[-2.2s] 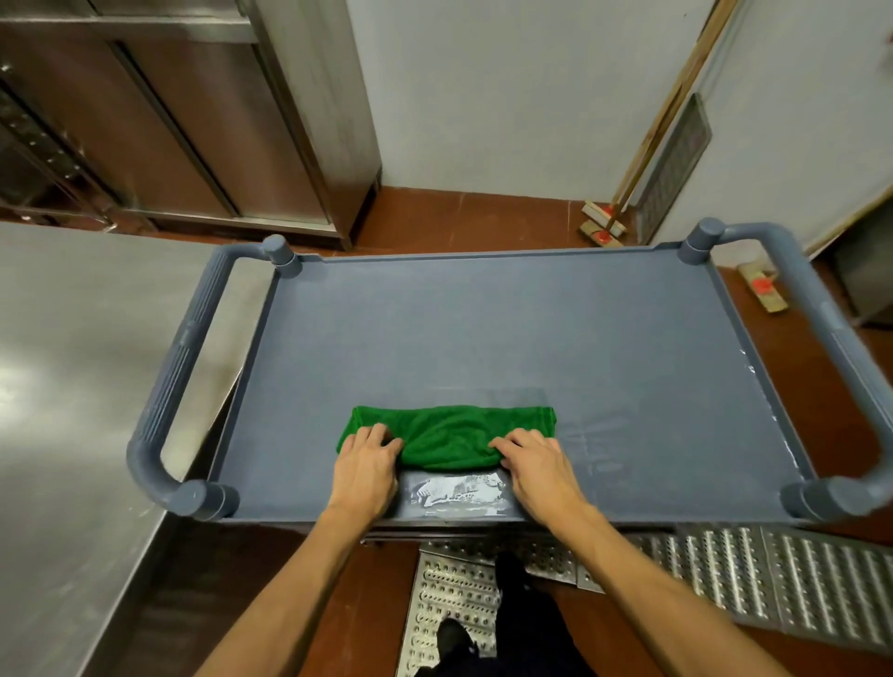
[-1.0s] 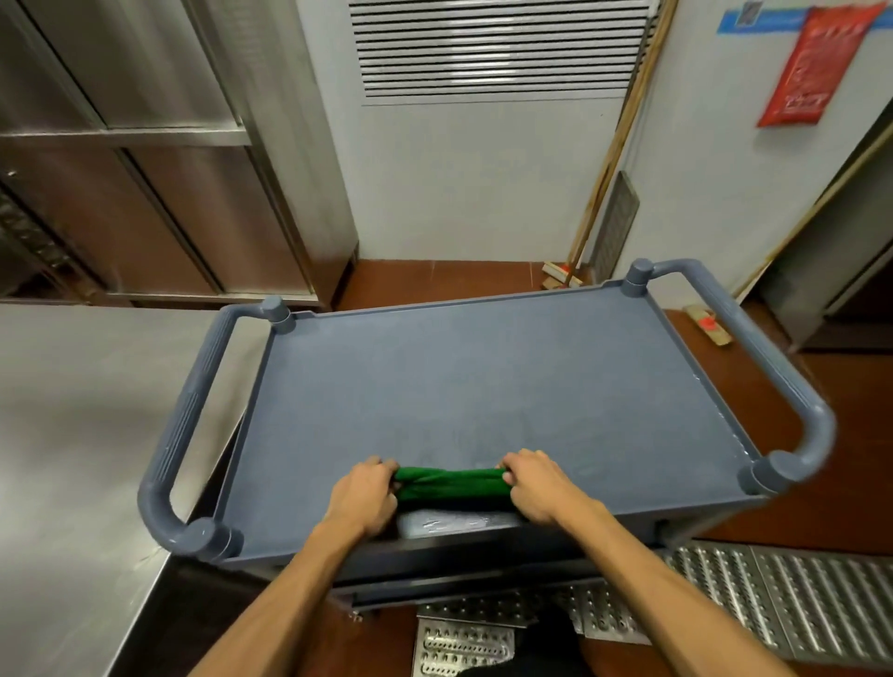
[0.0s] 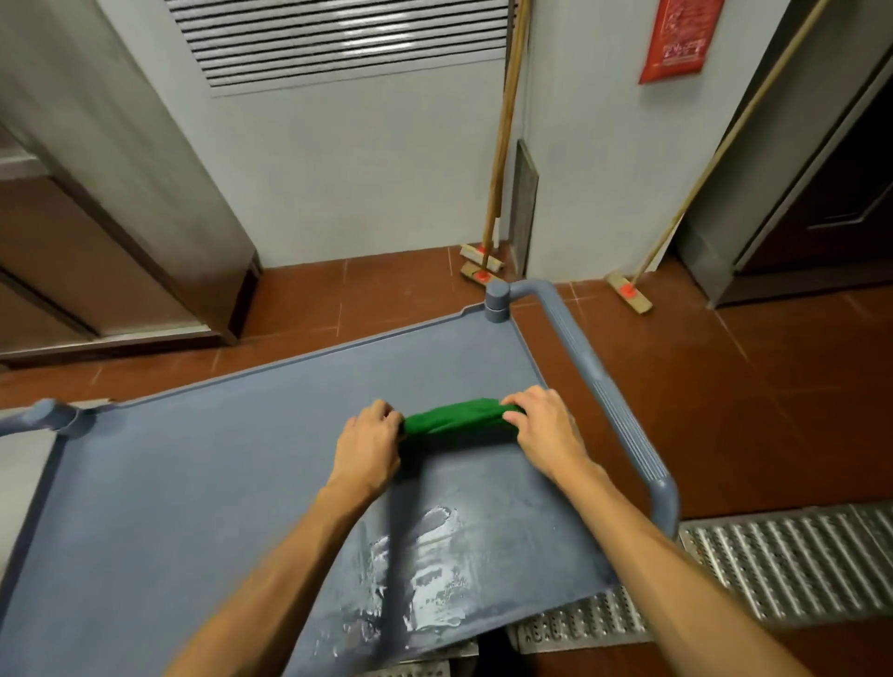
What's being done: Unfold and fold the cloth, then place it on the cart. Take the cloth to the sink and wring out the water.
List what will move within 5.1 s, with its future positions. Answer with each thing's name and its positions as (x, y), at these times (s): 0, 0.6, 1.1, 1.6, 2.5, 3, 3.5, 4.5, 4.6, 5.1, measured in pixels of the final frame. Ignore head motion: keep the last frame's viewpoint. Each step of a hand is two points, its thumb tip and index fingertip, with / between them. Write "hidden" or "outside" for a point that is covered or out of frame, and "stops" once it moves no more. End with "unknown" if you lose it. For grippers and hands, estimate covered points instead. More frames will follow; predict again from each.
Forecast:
green cloth: (455, 417) (470, 454) (445, 505) (392, 559) (239, 657) outside outside outside hidden hidden
left hand: (389, 444)/(391, 438) (405, 483)/(419, 455) (369, 536)/(392, 496) (310, 595)/(339, 539) outside/(174, 665) outside outside unknown
right hand: (509, 411)/(505, 405) (525, 467)/(515, 460) (501, 525)/(491, 517) (449, 578)/(442, 574) (305, 652)/(300, 644) outside/(220, 675) outside outside unknown

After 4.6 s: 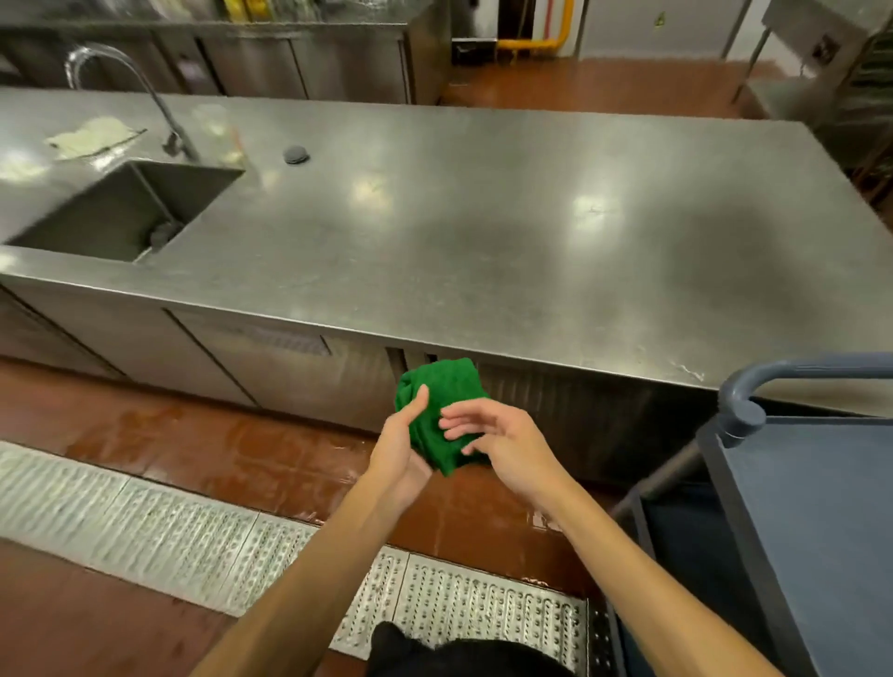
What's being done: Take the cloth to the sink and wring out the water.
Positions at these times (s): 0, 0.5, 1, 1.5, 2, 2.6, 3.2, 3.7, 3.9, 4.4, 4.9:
green cloth: (441, 405) (237, 371) (144, 296) (99, 188) (69, 154) (53, 127) (99, 148) (78, 144) (59, 137) (91, 151) (94, 151)
left hand: (428, 390)/(452, 394) (196, 354)/(249, 358) (123, 286)/(132, 288) (135, 216)/(97, 179) (86, 167)/(92, 168) (29, 90)/(77, 123) (98, 162)/(103, 154) (81, 155)/(86, 152) (71, 142)/(78, 141) (90, 165)/(91, 152) (101, 159)/(97, 152)
right hand: (485, 453)/(446, 417) (225, 336)/(272, 324) (144, 279)/(164, 268) (87, 198)/(113, 196) (130, 159)/(93, 113) (84, 133)/(57, 104) (97, 152)/(106, 148) (98, 155)/(86, 117) (101, 148)/(72, 115) (97, 153)/(100, 142) (95, 159)/(100, 151)

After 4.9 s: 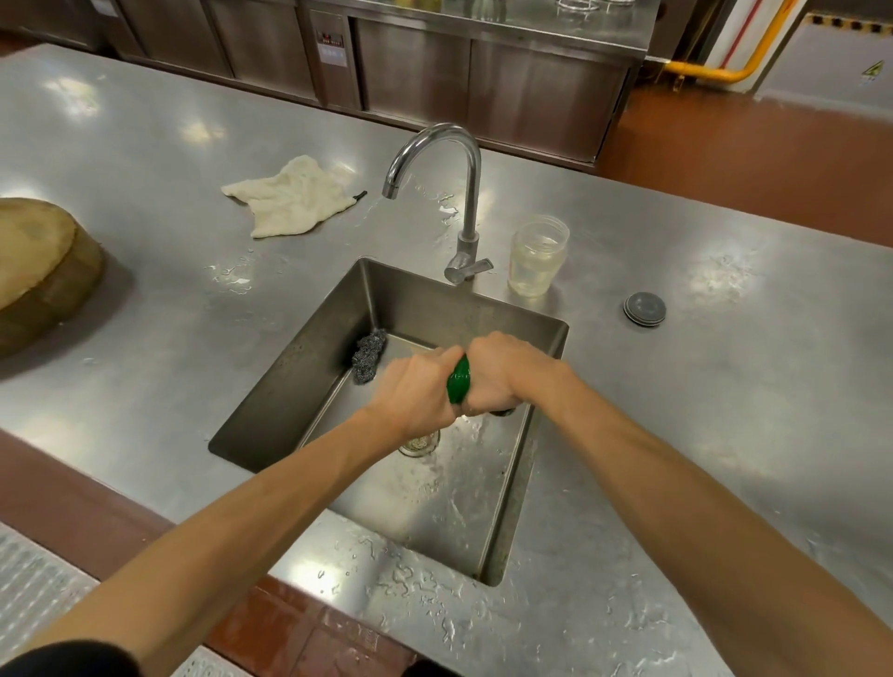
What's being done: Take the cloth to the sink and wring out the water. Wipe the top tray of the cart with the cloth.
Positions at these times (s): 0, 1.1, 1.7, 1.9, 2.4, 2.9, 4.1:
green cloth: (459, 380) (443, 355) (437, 375) (446, 384) (622, 450) outside hidden
left hand: (471, 399)/(454, 371) (453, 391)/(439, 380) (450, 397)/(420, 381) (451, 405)/(427, 383) (644, 461)/(619, 419) outside unknown
right hand: (469, 407)/(483, 391) (458, 375)/(460, 336) (478, 407)/(469, 401) (464, 416)/(462, 399) (647, 439)/(650, 406) outside unknown

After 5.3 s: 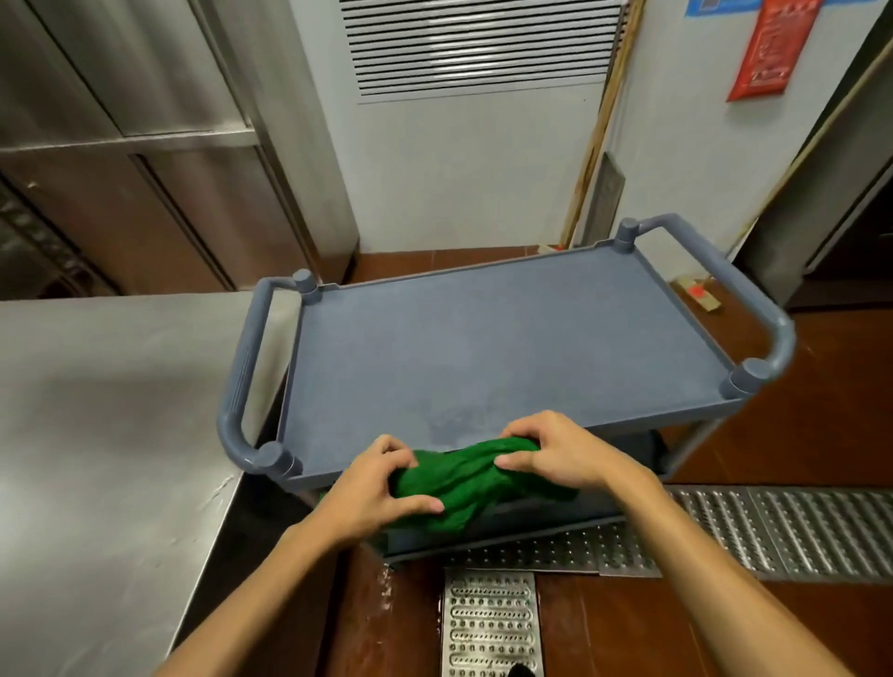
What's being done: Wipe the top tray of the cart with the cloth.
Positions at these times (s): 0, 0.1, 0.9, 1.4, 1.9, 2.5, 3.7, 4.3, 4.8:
green cloth: (465, 480) (459, 446) (445, 391) (443, 388) (469, 381) (580, 362) (513, 376) (426, 419) (492, 415)
left hand: (444, 508)/(418, 481) (439, 473)/(406, 455) (433, 431)/(441, 402) (391, 405)/(397, 402) (459, 390)/(456, 386) (586, 369)/(578, 364) (358, 445)/(329, 439) (352, 455)/(335, 436) (466, 426)/(439, 405)
right hand: (494, 460)/(502, 461) (491, 431)/(489, 429) (461, 422)/(458, 393) (403, 418)/(424, 402) (468, 415)/(467, 405) (587, 400)/(584, 386) (498, 370)/(501, 364) (421, 427)/(414, 413) (500, 424)/(487, 404)

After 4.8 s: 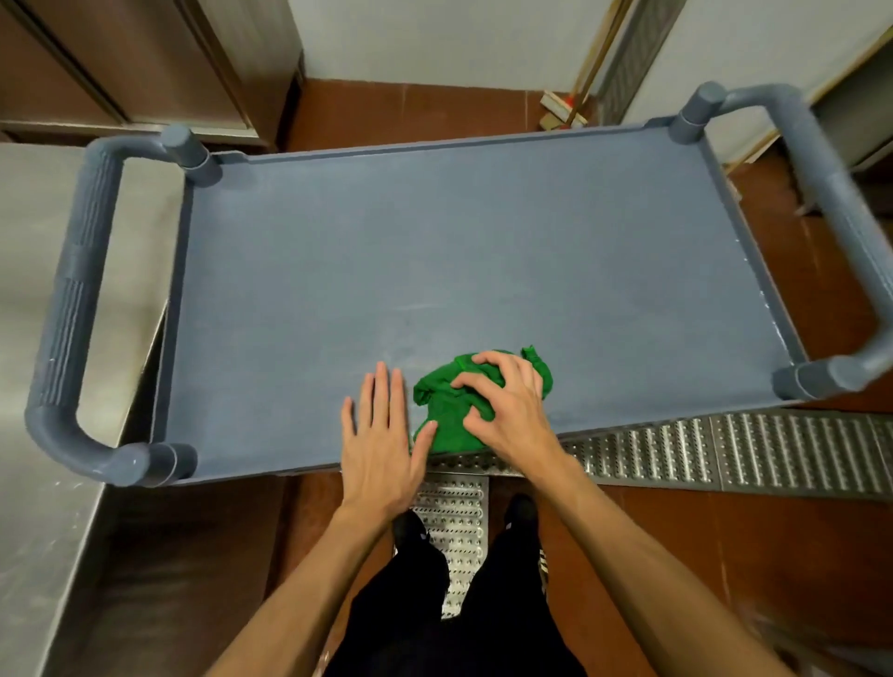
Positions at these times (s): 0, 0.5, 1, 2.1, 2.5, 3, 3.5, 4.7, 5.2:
green cloth: (463, 401) (621, 380) (608, 401) (480, 574) (450, 602) (416, 490) (396, 449) (360, 314) (368, 348)
left hand: (426, 419)/(391, 377) (428, 417)/(391, 380) (472, 439)/(448, 386) (475, 563)/(443, 500) (422, 599)/(409, 568) (382, 483)/(366, 485) (340, 436)/(349, 430) (315, 340)/(323, 329) (321, 378)/(322, 369)
right hand: (473, 414)/(459, 385) (626, 389)/(620, 364) (652, 407)/(642, 403) (517, 585)/(514, 552) (498, 556)/(484, 539) (450, 523)/(464, 480) (444, 424)/(453, 420) (405, 317)/(393, 303) (416, 352)/(403, 337)

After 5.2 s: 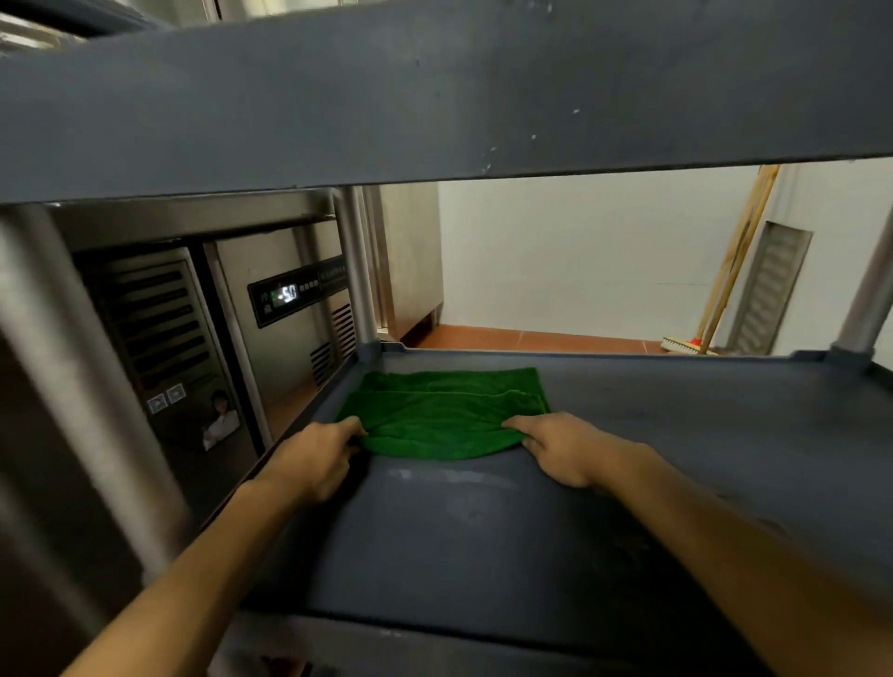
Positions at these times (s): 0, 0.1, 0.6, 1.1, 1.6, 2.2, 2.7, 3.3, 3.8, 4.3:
green cloth: (444, 413) (445, 421) (451, 481) (460, 550) (498, 549) (492, 567) (503, 646) (570, 548) (588, 354) (581, 393)
left hand: (350, 446)/(359, 439) (349, 455)/(354, 451) (326, 538)/(345, 519) (293, 631)/(321, 619) (289, 507)/(329, 493) (396, 628)/(405, 530) outside/(392, 628) (465, 491)/(440, 482) (509, 283)/(507, 287) (524, 410)/(528, 410)
right hand: (526, 439)/(506, 419) (533, 449)/(507, 426) (567, 521)/(526, 506) (608, 581)/(557, 562) (622, 504)/(593, 489) (592, 614)/(552, 526) (646, 659)/(592, 637) (675, 520)/(652, 504) (682, 258)/(681, 262) (658, 412)/(647, 411)

